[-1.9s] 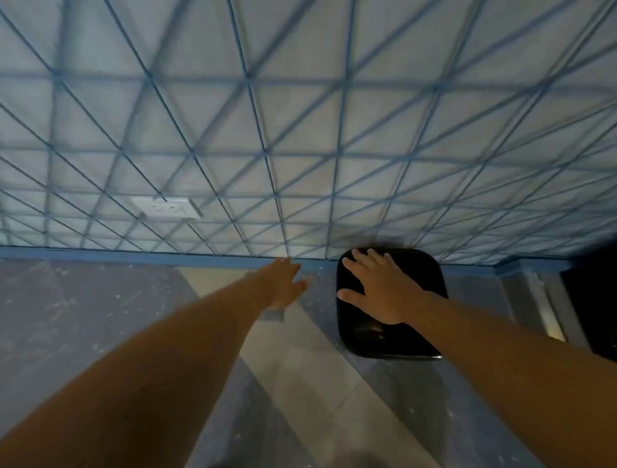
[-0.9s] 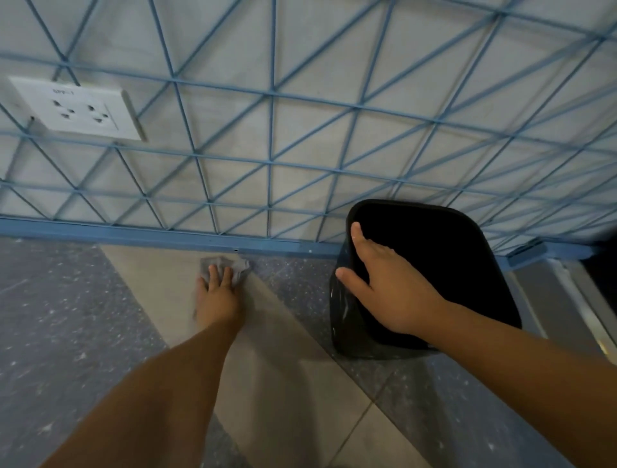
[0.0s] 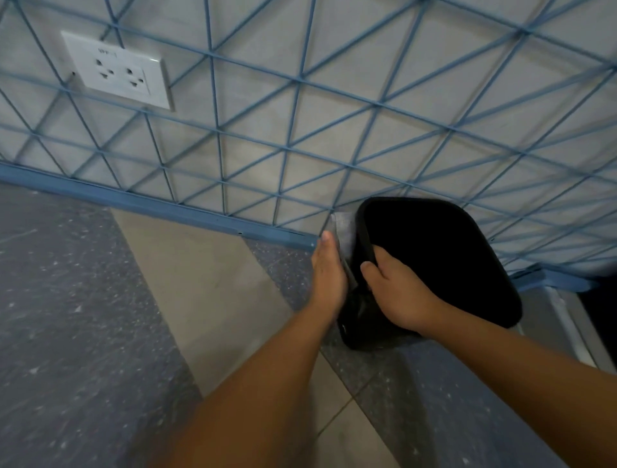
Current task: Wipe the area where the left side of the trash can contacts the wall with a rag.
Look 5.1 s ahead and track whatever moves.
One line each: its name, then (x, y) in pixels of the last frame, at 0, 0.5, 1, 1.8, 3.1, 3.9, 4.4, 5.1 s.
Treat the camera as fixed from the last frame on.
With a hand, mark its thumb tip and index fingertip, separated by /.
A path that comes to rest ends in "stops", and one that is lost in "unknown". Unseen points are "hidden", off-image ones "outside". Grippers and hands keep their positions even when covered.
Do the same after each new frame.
small gray rag: (344, 243) (350, 222) (346, 229) (346, 226) (352, 238) (354, 245) (355, 240) (354, 277)
left hand: (325, 232)/(334, 236) (352, 230)/(349, 215) (346, 238)/(356, 228) (348, 236)/(352, 225) (345, 243)/(355, 240) (345, 249)/(350, 235) (348, 248)/(355, 237) (357, 279)/(346, 261)
right hand: (362, 258)/(357, 246) (361, 260)/(353, 243) (362, 262)/(354, 242) (362, 264)/(353, 246) (362, 263)/(354, 247) (362, 262)/(352, 250) (362, 263)/(352, 249) (363, 262)/(351, 259)

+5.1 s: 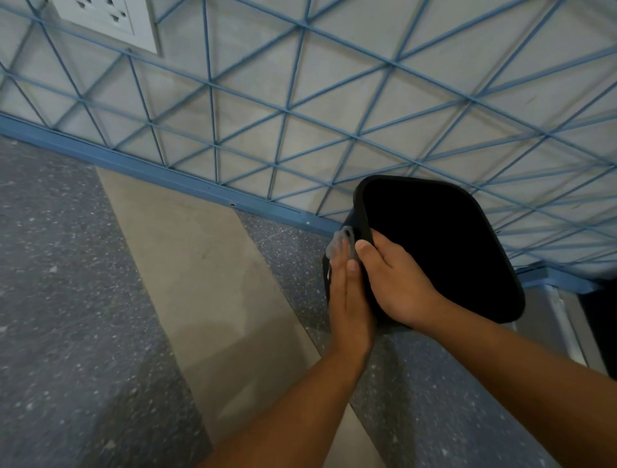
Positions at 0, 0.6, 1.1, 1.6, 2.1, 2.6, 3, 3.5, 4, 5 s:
small gray rag: (342, 243) (339, 243) (338, 260) (336, 258) (338, 254) (343, 251) (338, 259) (337, 262) (343, 262) (337, 250)
black plastic trash can: (424, 252) (422, 251) (415, 251) (411, 251) (412, 251) (416, 250) (416, 253) (415, 255) (417, 254) (421, 252)
left hand: (351, 260)/(341, 240) (346, 254)/(340, 236) (350, 278)/(338, 249) (345, 271)/(339, 245) (347, 269)/(341, 243) (351, 272)/(344, 246) (344, 274)/(342, 250) (342, 278)/(344, 253) (347, 281)/(350, 264) (341, 267)/(338, 252)
right hand: (359, 240)/(346, 237) (350, 237)/(343, 226) (358, 280)/(352, 280) (357, 280)/(354, 285) (356, 278)/(361, 288) (353, 275)/(363, 286) (355, 275)/(364, 291) (355, 278)/(360, 291) (356, 279)/(363, 292) (356, 279)/(367, 292)

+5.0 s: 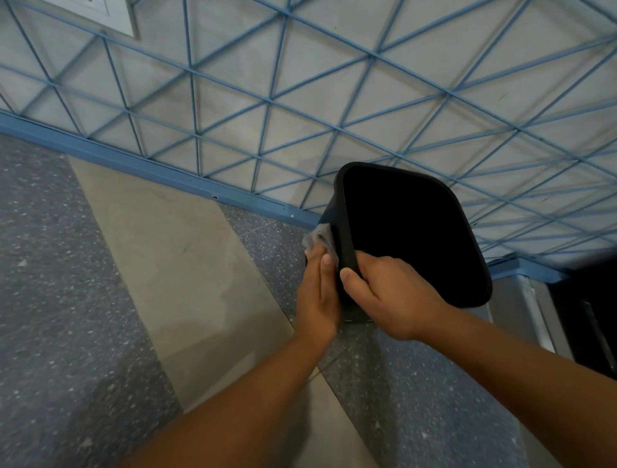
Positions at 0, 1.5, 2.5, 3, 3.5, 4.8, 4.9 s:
small gray rag: (321, 241) (329, 239) (326, 215) (269, 243) (300, 240) (310, 242) (312, 248)
black plastic trash can: (401, 239) (399, 241) (397, 238) (383, 240) (386, 239) (394, 240) (395, 241)
left hand: (325, 258)/(322, 243) (340, 264)/(339, 237) (333, 233)/(336, 206) (261, 226)/(270, 228) (305, 242)/(309, 245) (314, 247)/(314, 237) (316, 255)/(315, 242)
right hand: (338, 267)/(350, 280) (339, 269)/(348, 282) (344, 274)/(351, 286) (342, 275)/(353, 293) (347, 299)/(353, 303) stops

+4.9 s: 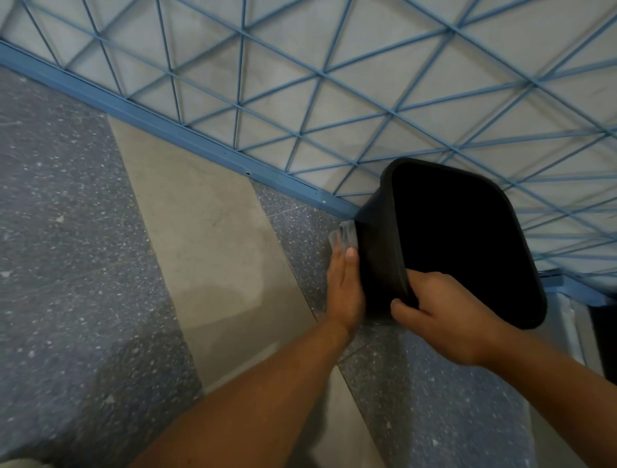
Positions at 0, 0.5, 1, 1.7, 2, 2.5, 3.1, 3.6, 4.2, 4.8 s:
left hand: (349, 246)/(347, 232) (342, 239)/(346, 235) (344, 248)/(347, 244) (341, 245)/(348, 244) (341, 246)/(352, 245) (341, 247)/(349, 242) (345, 243)/(350, 236) (346, 233)/(347, 226) (340, 232)/(346, 232) (340, 239)/(344, 240)

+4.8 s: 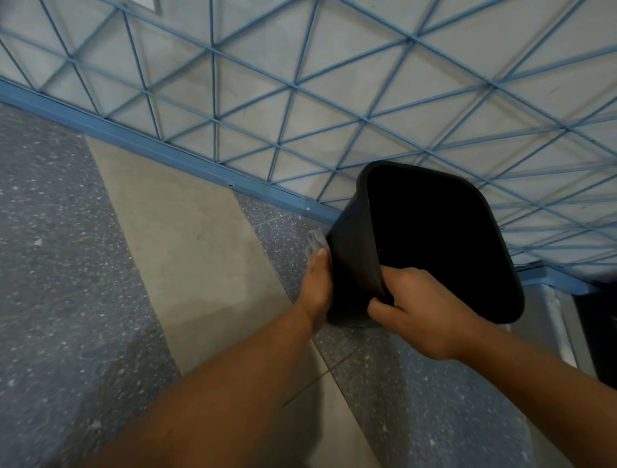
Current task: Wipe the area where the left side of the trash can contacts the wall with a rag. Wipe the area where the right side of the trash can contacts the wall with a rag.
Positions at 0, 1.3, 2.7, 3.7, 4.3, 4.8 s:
small gray rag: (318, 244) (330, 245) (294, 256) (265, 244) (313, 238) (326, 189)
black plastic trash can: (425, 244) (425, 242) (417, 248) (396, 252) (411, 249) (407, 244)
left hand: (324, 245)/(329, 246) (333, 255)/(337, 244) (293, 255)/(302, 266) (258, 229)/(279, 233) (305, 230)/(335, 229) (328, 193)/(327, 184)
right hand: (364, 301)/(378, 304) (364, 302)/(378, 305) (362, 288)/(372, 293) (318, 162)/(345, 180) (356, 318)/(360, 270) (354, 300)/(365, 302)

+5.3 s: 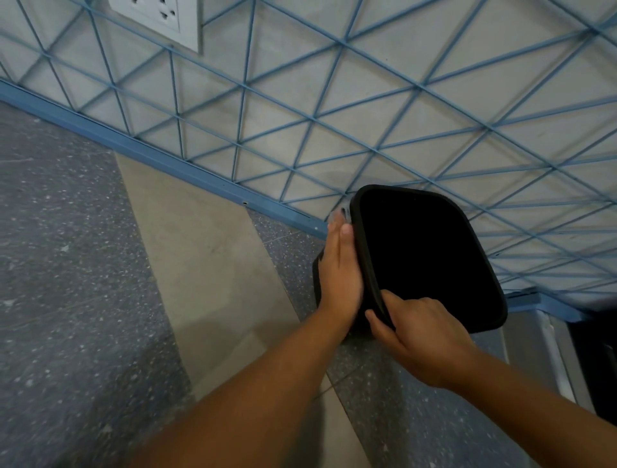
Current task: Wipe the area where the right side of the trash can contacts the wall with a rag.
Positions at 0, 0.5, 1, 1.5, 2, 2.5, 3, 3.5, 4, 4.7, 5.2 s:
small gray rag: (342, 216) (340, 207) (340, 224) (341, 241) (336, 229) (342, 247) (342, 216) (341, 241) (344, 214) (340, 225) (335, 234)
left hand: (345, 226)/(345, 216) (346, 207)/(350, 207) (340, 231)/(336, 216) (343, 258)/(332, 234) (341, 240)/(331, 216) (346, 267)/(341, 238) (344, 229)/(339, 210) (344, 253)/(337, 226) (345, 225)/(347, 214) (344, 235)/(344, 222) (332, 229)/(338, 224)
right hand: (365, 310)/(371, 315) (361, 313)/(368, 313) (362, 316)/(367, 317) (361, 312)/(363, 308) (358, 295)/(362, 303) (363, 293)/(365, 299) (359, 287)/(364, 298) (368, 298)/(369, 303) (364, 293)/(367, 301) stops

